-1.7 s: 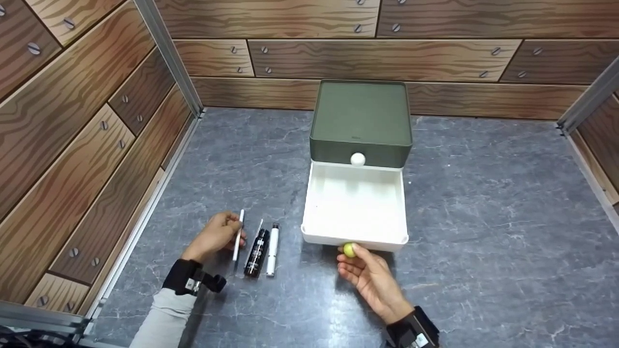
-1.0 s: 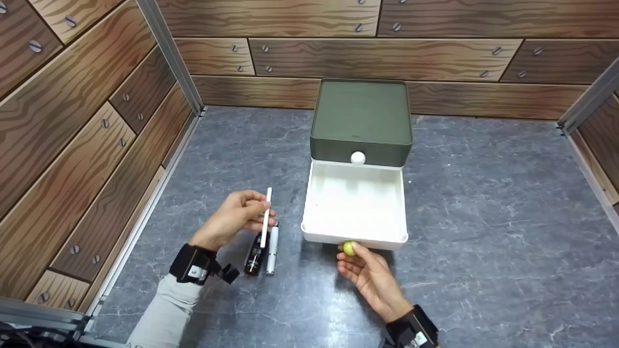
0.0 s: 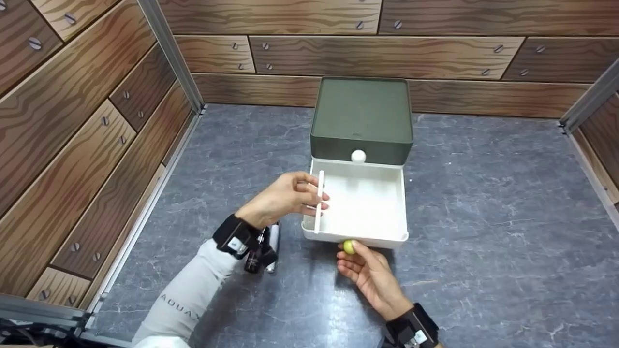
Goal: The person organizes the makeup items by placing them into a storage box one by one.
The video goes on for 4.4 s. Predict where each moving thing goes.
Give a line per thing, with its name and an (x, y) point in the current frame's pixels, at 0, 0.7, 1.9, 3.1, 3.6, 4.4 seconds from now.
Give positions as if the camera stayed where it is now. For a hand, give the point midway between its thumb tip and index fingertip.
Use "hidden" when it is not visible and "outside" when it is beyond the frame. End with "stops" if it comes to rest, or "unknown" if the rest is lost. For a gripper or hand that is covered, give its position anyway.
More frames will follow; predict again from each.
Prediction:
thin white makeup pencil: (319, 202) (350, 201) (364, 206) stops
left hand: (330, 197) (360, 198) (373, 210) (295, 189) (268, 214) (267, 225)

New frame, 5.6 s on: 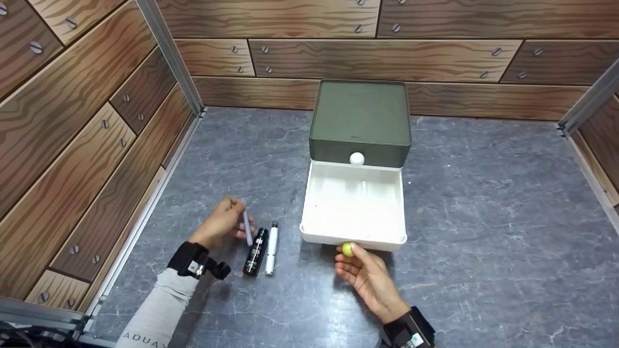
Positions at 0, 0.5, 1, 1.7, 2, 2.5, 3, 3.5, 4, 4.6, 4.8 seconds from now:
slim lavender makeup pencil: (247, 225) (254, 209) (271, 202) (305, 197) (315, 195) (332, 201) (343, 208) (349, 212) (346, 213) (340, 207) (340, 207)
left hand: (256, 210) (262, 199) (281, 190) (313, 183) (324, 187) (342, 195) (353, 202) (359, 210) (356, 211) (366, 172) (353, 132)

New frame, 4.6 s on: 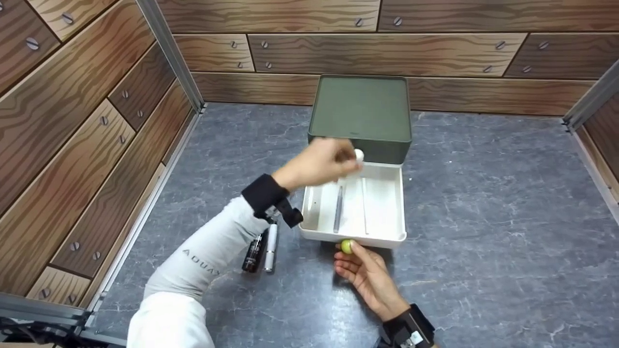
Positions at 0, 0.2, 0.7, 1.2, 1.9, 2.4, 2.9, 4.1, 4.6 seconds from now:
white drawer with lime knob: (353, 204) (353, 204) (353, 204) (353, 204) (353, 192) (355, 184) (356, 176) (354, 172) (354, 172)
lime green drawer: hidden hidden hidden hidden hidden hidden (326, 187) (326, 187) (338, 184)
left hand: (365, 169) (352, 128) (330, 114) (342, 126) (341, 126) (341, 126) (340, 125) (337, 124) (335, 122)
right hand: (354, 247) (354, 247) (354, 247) (354, 246) (354, 226) (357, 208) (359, 191) (367, 196) (356, 193)

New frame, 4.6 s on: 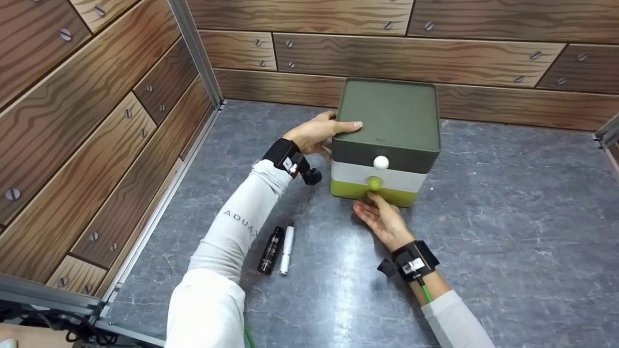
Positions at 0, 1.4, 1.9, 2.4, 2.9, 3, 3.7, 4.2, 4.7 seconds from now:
lime green drawer: (372, 194) (367, 209) (366, 216) (365, 223) (366, 230) (366, 231) (372, 235) (380, 236) (384, 235)
left hand: (360, 127) (361, 128) (362, 129) (361, 129) (360, 128) (361, 128) (356, 125) (323, 172) (289, 233)
right hand: (375, 200) (369, 224) (366, 232) (362, 245) (360, 259) (360, 263) stops

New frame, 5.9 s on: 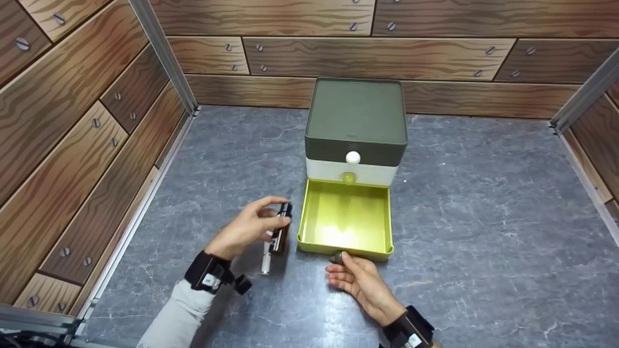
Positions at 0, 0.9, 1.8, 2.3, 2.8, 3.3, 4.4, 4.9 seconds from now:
black cosmetic bottle: (280, 228) (335, 215) (359, 218) stops
left hand: (300, 215) (343, 213) (369, 216) (372, 223) (367, 218) (342, 203) (278, 241) (278, 248)

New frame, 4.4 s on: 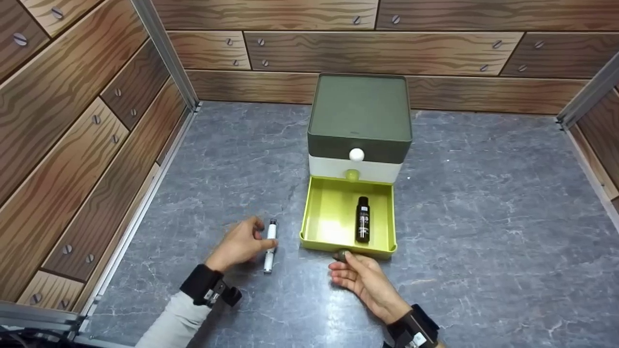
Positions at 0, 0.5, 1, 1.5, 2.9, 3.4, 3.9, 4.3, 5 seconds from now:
white mascara tube: (270, 246) (269, 247) (268, 246) (267, 246) (310, 212) (326, 212) (337, 214) (338, 218) (341, 219)
left hand: (281, 238) (281, 245) (279, 247) (279, 247) (324, 201) (338, 200) (347, 212) (349, 217) (352, 206)

